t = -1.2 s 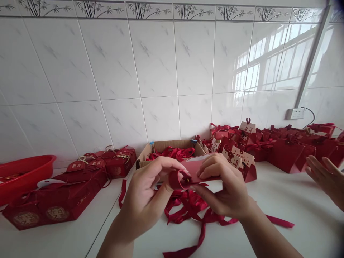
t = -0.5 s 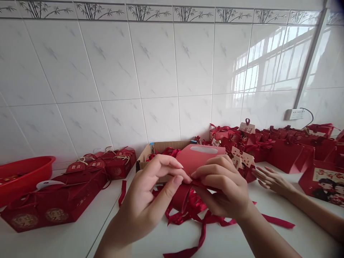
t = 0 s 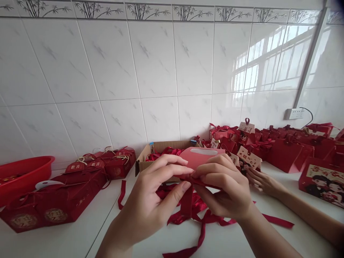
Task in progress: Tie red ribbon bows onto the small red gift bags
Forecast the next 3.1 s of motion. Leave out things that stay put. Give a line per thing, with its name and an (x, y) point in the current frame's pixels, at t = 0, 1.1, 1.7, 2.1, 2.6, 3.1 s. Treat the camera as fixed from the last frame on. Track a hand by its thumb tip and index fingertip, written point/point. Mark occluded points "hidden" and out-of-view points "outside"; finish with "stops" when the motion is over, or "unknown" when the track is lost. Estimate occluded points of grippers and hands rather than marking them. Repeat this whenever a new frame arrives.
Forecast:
red triangular gift bag: (199, 162) (202, 176) (208, 202) (250, 173) (277, 166) (262, 162)
left hand: (184, 182)/(195, 174) (186, 178)/(197, 180) (181, 167)/(179, 148) (160, 164)/(154, 147) (159, 165)/(156, 149) (165, 167)/(161, 147)
right hand: (200, 178)/(203, 187) (198, 176)/(205, 183) (196, 173)/(203, 169) (252, 156)/(255, 154) (284, 144)/(286, 144) (267, 160)/(292, 155)

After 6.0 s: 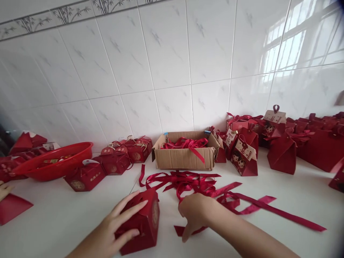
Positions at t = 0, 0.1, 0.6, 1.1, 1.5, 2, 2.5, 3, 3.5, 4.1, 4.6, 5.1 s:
red gift box with cord handle: (141, 222) (149, 212) (179, 203) (182, 202) (181, 204) (179, 204) (178, 204) (177, 206) (176, 206) (175, 204) (177, 202) (184, 202)
red satin ribbon: (199, 230) (194, 229) (204, 191) (226, 179) (241, 178) (221, 185) (210, 204) (208, 204) (206, 203) (202, 200) (192, 181) (209, 174)
left hand: (133, 222)/(143, 201) (138, 219)/(139, 192) (159, 209)/(166, 188) (170, 194)/(178, 177) (180, 198)/(187, 184) (176, 198)/(180, 189) (178, 191)/(180, 191) (177, 192)/(181, 191) (178, 187)/(179, 191) (179, 173)/(178, 178) (177, 182)/(170, 185) (176, 183)/(173, 185)
right hand: (174, 246)/(186, 229) (176, 249)/(188, 230) (202, 182)/(203, 182) (218, 157)/(218, 157) (240, 143)/(243, 138) (206, 158)/(207, 157) (194, 182)/(191, 184) (194, 191)/(192, 194) (190, 190)/(187, 192) (184, 177)/(182, 179) (190, 162)/(196, 166) (240, 140)/(248, 135)

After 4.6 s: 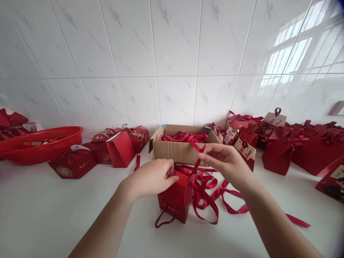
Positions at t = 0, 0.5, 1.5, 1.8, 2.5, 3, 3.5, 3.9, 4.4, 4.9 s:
red gift box with cord handle: (176, 196) (182, 196) (188, 201) stops
red satin ribbon: (197, 176) (214, 170) (194, 189) (194, 190) (194, 191) (193, 191) (194, 191) (194, 191) (194, 191) (190, 181)
left hand: (178, 176)/(169, 178) (177, 176)/(172, 178) (177, 175)/(175, 178) (178, 172)/(176, 178) (175, 179)/(175, 181) (180, 175)/(177, 179) (177, 174)/(178, 173) (178, 174)/(180, 175) (179, 174)/(181, 176) (173, 170)/(171, 173)
right hand: (198, 156)/(202, 161) (261, 135)/(271, 131) (184, 174)/(190, 180) (183, 175)/(187, 180) (183, 178)/(186, 183) (187, 177)/(192, 179) (185, 176)/(193, 178) (185, 176)/(194, 178) (182, 175)/(187, 180) (187, 169)/(186, 174)

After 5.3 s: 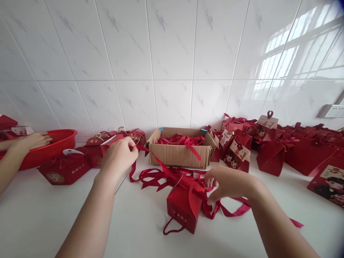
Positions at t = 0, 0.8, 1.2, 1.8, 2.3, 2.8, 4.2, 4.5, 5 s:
red gift box with cord handle: (184, 205) (184, 205) (184, 205) (184, 205) (184, 205) (181, 205) (179, 224) stops
red satin ribbon: (175, 177) (187, 180) (186, 181) (179, 178) (176, 180) (166, 171) (188, 166) (193, 160) (193, 163)
left hand: (135, 149)/(135, 148) (168, 185)/(165, 186) (164, 189)/(164, 188) (149, 167)/(142, 171) (144, 153)/(138, 154) (160, 149)/(153, 140) (187, 168)/(190, 157) (189, 172)/(187, 148) (187, 179)/(184, 151)
right hand: (212, 202)/(208, 192) (205, 183)/(205, 182) (210, 184)/(207, 183) (205, 176)/(223, 175) (214, 165)/(228, 172) (216, 142)/(210, 157) (186, 172)/(185, 176) (189, 165)/(194, 184) (189, 173)/(188, 184)

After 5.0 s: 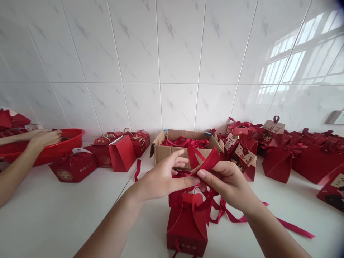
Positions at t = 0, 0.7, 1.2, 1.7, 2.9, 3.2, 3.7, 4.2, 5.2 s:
red gift box with cord handle: (187, 226) (187, 226) (187, 226) (187, 226) (187, 226) (187, 226) (192, 237) (196, 243) (194, 238)
red satin ribbon: (203, 165) (199, 166) (195, 175) (191, 173) (188, 206) (189, 206) (190, 211) (195, 216) (197, 214)
left hand: (196, 181)/(193, 153) (188, 168)/(197, 176) (185, 173)/(192, 158) (184, 171)/(189, 159) (149, 205)/(152, 195) (178, 213)/(178, 196) (185, 217)/(175, 218) (189, 220)/(166, 219) (181, 216)/(187, 211)
right hand: (199, 174)/(197, 186) (203, 161)/(198, 161) (204, 172)/(199, 175) (209, 172)/(194, 175) (238, 200)/(235, 188) (207, 204)/(206, 199) (200, 211)/(215, 219) (206, 215)/(224, 216) (221, 244)/(228, 242)

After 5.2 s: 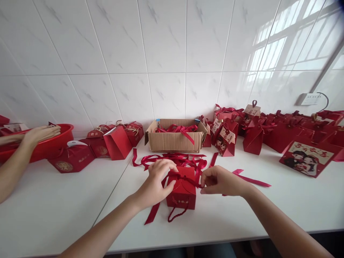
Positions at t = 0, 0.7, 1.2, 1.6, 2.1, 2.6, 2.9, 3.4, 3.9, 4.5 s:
red satin ribbon: (184, 178) (188, 173) (188, 169) (184, 164) (182, 172) (181, 170) (181, 166) (179, 166) (182, 169) (185, 173)
left hand: (172, 180)/(177, 176) (181, 168)/(184, 169) (177, 164)/(181, 164) (179, 168)/(180, 163) (177, 167)/(169, 176) (181, 172)/(178, 167) (182, 154)/(182, 152) (171, 153)/(172, 155) (178, 168)/(179, 169) (181, 175)/(179, 176)
right hand: (201, 193)/(206, 192) (194, 168)/(194, 176) (192, 172)/(196, 172) (184, 167)/(187, 175) (188, 173)/(188, 180) (183, 168)/(183, 173) (181, 174)/(185, 180) (181, 169)/(193, 178) (182, 169)/(191, 168) (185, 163)/(193, 166)

